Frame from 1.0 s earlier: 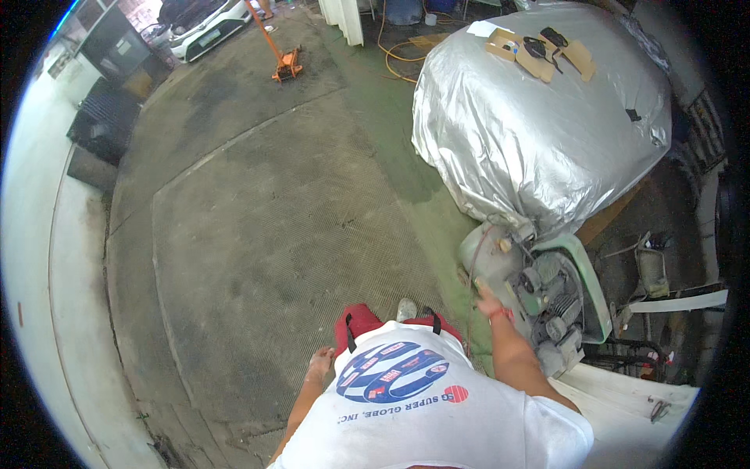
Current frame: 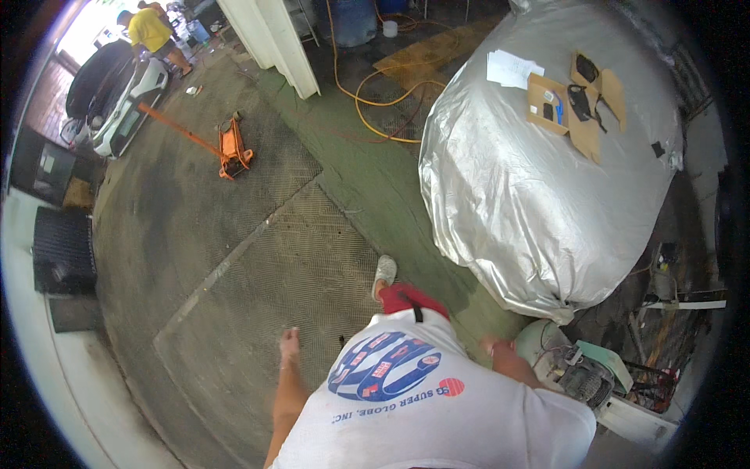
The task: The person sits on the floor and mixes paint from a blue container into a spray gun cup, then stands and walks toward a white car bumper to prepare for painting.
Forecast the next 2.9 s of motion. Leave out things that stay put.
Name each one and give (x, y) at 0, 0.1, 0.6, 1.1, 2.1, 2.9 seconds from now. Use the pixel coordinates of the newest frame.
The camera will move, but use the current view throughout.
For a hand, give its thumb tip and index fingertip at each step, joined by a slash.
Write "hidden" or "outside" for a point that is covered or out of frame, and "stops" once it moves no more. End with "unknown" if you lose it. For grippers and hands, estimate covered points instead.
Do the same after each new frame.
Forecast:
left hand: (296, 330)/(295, 332) (302, 314)/(302, 317) (291, 234)/(287, 243) (304, 72)/(300, 78) (368, 21)/(367, 26) (396, 11)/(394, 15)
right hand: (479, 342)/(483, 338) (470, 293)/(475, 289) (429, 150)/(433, 146) (424, 175)/(429, 184) (453, 52)/(460, 58) (466, 1)/(470, 0)

